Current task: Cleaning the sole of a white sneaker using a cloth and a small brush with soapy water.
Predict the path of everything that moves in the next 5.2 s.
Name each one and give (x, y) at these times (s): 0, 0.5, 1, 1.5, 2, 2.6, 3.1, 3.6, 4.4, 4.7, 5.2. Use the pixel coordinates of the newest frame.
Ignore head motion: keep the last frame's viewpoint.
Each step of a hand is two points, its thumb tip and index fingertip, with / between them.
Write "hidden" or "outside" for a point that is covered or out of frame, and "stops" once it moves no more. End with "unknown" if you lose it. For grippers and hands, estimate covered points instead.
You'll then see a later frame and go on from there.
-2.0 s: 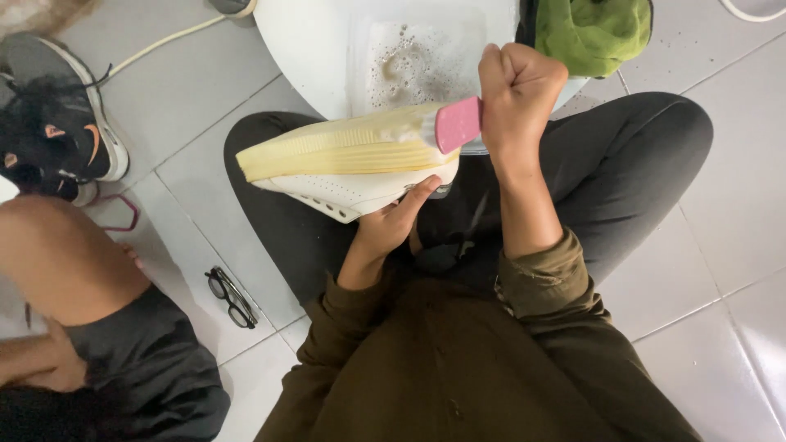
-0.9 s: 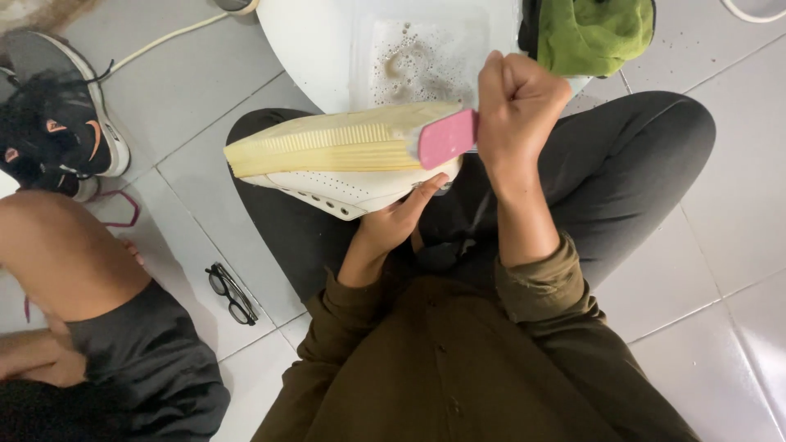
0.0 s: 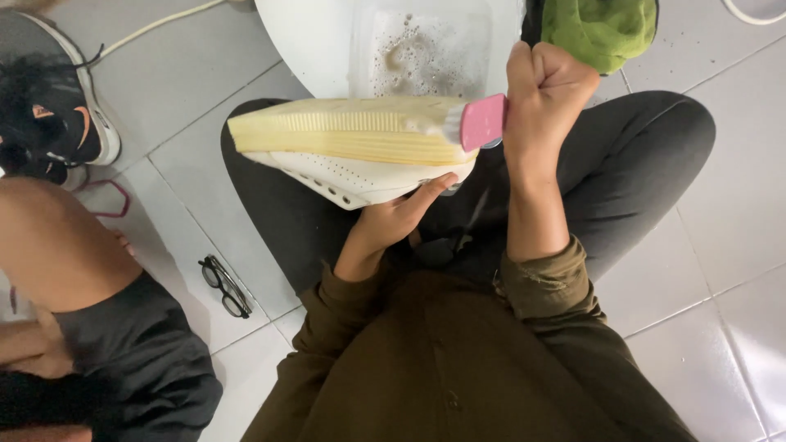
white sneaker with yellow sole: (355, 147) (345, 149) (354, 156) (355, 151) (350, 150) (352, 150) (352, 152) (342, 156) (332, 160) stops
small pink brush: (483, 123) (476, 113) (462, 156) (463, 149) (468, 115) (471, 102) (439, 156) (474, 116) (484, 118) (479, 119) (470, 123)
left hand: (449, 187)/(444, 150) (423, 183)/(406, 141) (420, 179)/(402, 137) (420, 182)/(404, 139) (415, 182)/(395, 139) (416, 183)/(393, 138) (426, 181)/(412, 142) (435, 184)/(424, 149) (440, 183)/(435, 150) stops
right hand: (520, 51)/(545, 104) (509, 63)/(528, 112) (484, 81)/(512, 127) (486, 75)/(516, 124) (483, 69)/(512, 108) (488, 54)/(515, 92) (480, 61)/(505, 118) (504, 55)/(525, 105) (515, 69)/(530, 115) stops

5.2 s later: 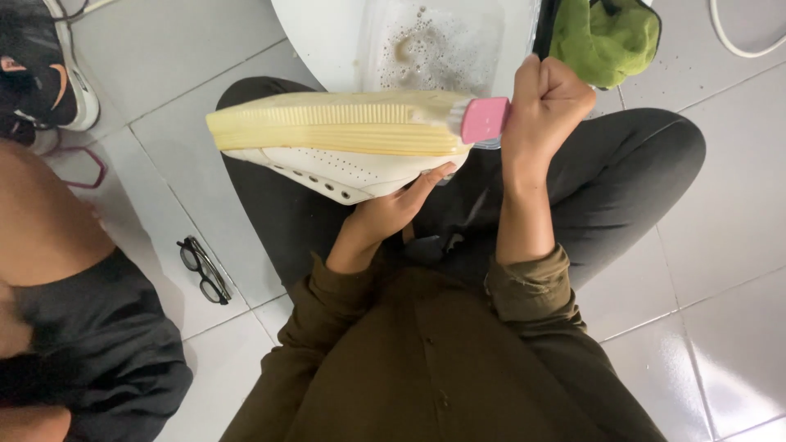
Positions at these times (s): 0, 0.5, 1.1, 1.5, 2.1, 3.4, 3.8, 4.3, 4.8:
white sneaker with yellow sole: (345, 140) (322, 145) (320, 149) (320, 146) (313, 149) (352, 143) (375, 138) (367, 142) (366, 135)
small pink brush: (484, 119) (493, 116) (470, 122) (490, 109) (474, 126) (491, 112) (478, 152) (486, 132) (471, 136)
left hand: (449, 176)/(447, 141) (451, 169)/(437, 142) (447, 168)/(446, 139) (452, 159)/(440, 131) (439, 160)/(431, 129) (442, 176)/(439, 141) (440, 176)/(438, 149) (421, 174)/(408, 129) (407, 169)/(382, 111)
right hand: (530, 67)/(540, 117) (540, 70)/(544, 117) (539, 65)/(541, 117) (547, 59)/(543, 107) (534, 77)/(532, 127) (524, 62)/(543, 107) (522, 73)/(540, 129) (505, 81)/(532, 122) (503, 74)/(523, 127)

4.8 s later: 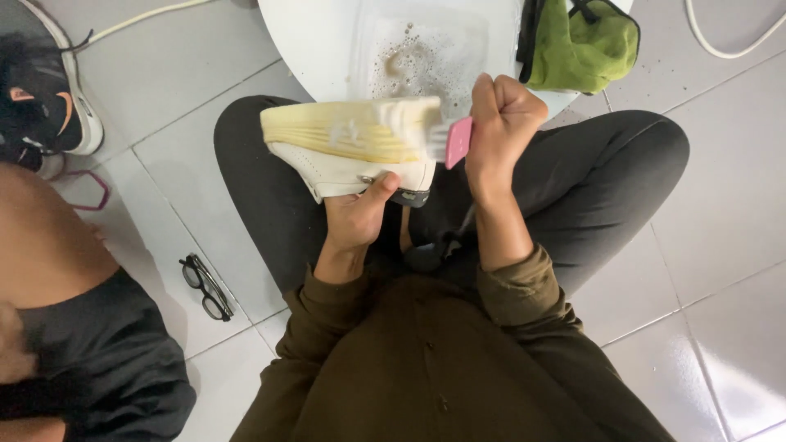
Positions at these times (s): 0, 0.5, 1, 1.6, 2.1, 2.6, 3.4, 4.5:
white sneaker with yellow sole: (355, 145) (362, 149) (358, 155) (307, 122) (281, 87) (351, 101) (335, 42) (380, 102)
small pink brush: (456, 142) (458, 147) (471, 119) (522, 123) (479, 146) (522, 141) (520, 122) (508, 99)
left hand: (395, 176)/(369, 121) (392, 185)/(354, 122) (398, 189)/(366, 133) (297, 203)/(287, 114) (341, 151)/(325, 149) (385, 144)/(327, 88) (346, 42)/outside (413, 119)/outside
right hand: (482, 83)/(505, 132) (479, 74)/(488, 134) (485, 65)/(503, 118) (505, 81)/(512, 119) (447, 107)/(460, 146) (510, 102)/(509, 135) (552, 65)/(559, 128) (578, 17)/(591, 86)

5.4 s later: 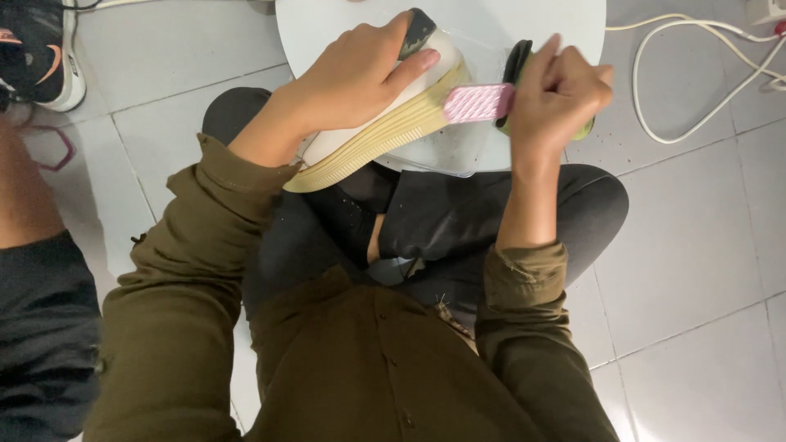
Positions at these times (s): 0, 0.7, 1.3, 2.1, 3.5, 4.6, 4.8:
white sneaker with yellow sole: (378, 113) (371, 129) (365, 137) (378, 147) (374, 135) (334, 86) (337, 89)
small pink brush: (479, 103) (426, 131) (413, 143) (469, 119) (439, 111) (408, 114) (405, 113)
left hand: (430, 58)/(410, 42) (434, 87)/(376, 83) (432, 84)/(379, 88) (427, 83)/(385, 96) (374, 114)/(347, 126) (326, 103)/(291, 131) (309, 83)/(305, 109)
right hand: (553, 45)/(543, 104) (508, 50)/(498, 109) (491, 54)/(484, 110) (533, 48)/(527, 106) (451, 94)/(456, 113) (435, 116)/(426, 110) (435, 114)/(428, 108)

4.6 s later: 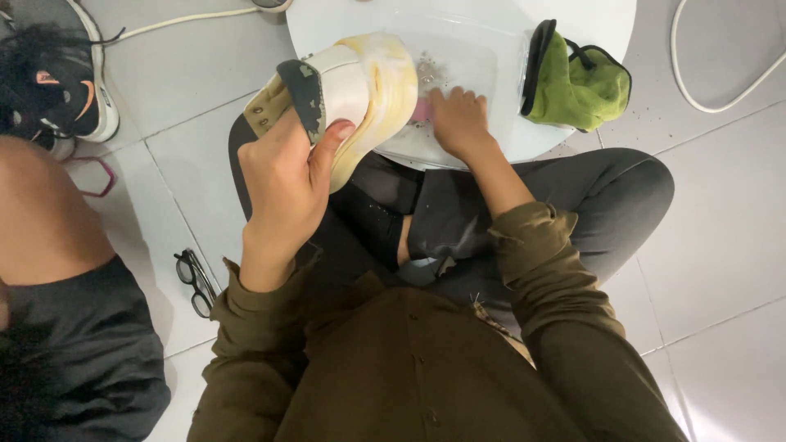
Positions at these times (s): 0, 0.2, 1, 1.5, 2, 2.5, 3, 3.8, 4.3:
white sneaker with yellow sole: (344, 104) (347, 108) (374, 132) (381, 140) (381, 144) (395, 141) (394, 150) (399, 158) (402, 159)
small pink brush: (422, 110) (420, 111) (490, 93) (483, 108) (479, 123) (462, 112) (435, 147) (462, 123) (478, 110)
left hand: (337, 123)/(305, 154) (317, 107)/(316, 130) (357, 79)/(338, 118) (395, 100)/(354, 125) (412, 115)/(345, 132) (419, 83)/(372, 111) (432, 87)/(383, 112) (434, 102)/(394, 128) (434, 114)/(392, 138)
right hand: (451, 110)/(441, 104) (451, 108)/(443, 102) (515, 50)/(531, 88) (498, 70)/(506, 109) (504, 80)/(515, 107) (510, 20)/(528, 81) (489, 38)/(502, 93) (513, 19)/(528, 79) (510, 16)/(531, 78)

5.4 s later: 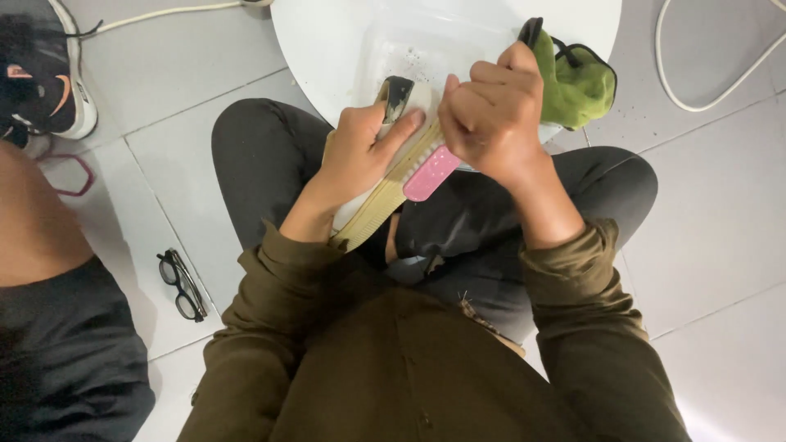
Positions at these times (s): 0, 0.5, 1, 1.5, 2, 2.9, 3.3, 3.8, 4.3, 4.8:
white sneaker with yellow sole: (389, 163) (400, 151) (401, 156) (396, 159) stops
small pink brush: (431, 172) (490, 123) (477, 126) (423, 176) (449, 128) (416, 174) (446, 127) (413, 192) (448, 141) (420, 191)
left hand: (418, 117)/(377, 141) (418, 103)/(372, 132) (415, 105)/(380, 135) (419, 103)/(377, 132) (417, 105)/(375, 135) (409, 92)/(368, 127) (407, 91)/(371, 124) (406, 85)/(396, 117) (402, 85)/(373, 121) (400, 83)/(382, 118)
right hand: (480, 62)/(487, 114) (545, 29)/(558, 88) (510, 27)/(531, 88) (466, 66)/(477, 114) (487, 51)/(495, 98) (441, 85)/(454, 132) (485, 55)/(489, 100) (464, 101)/(465, 146) (480, 59)/(492, 115) (444, 93)/(468, 141)

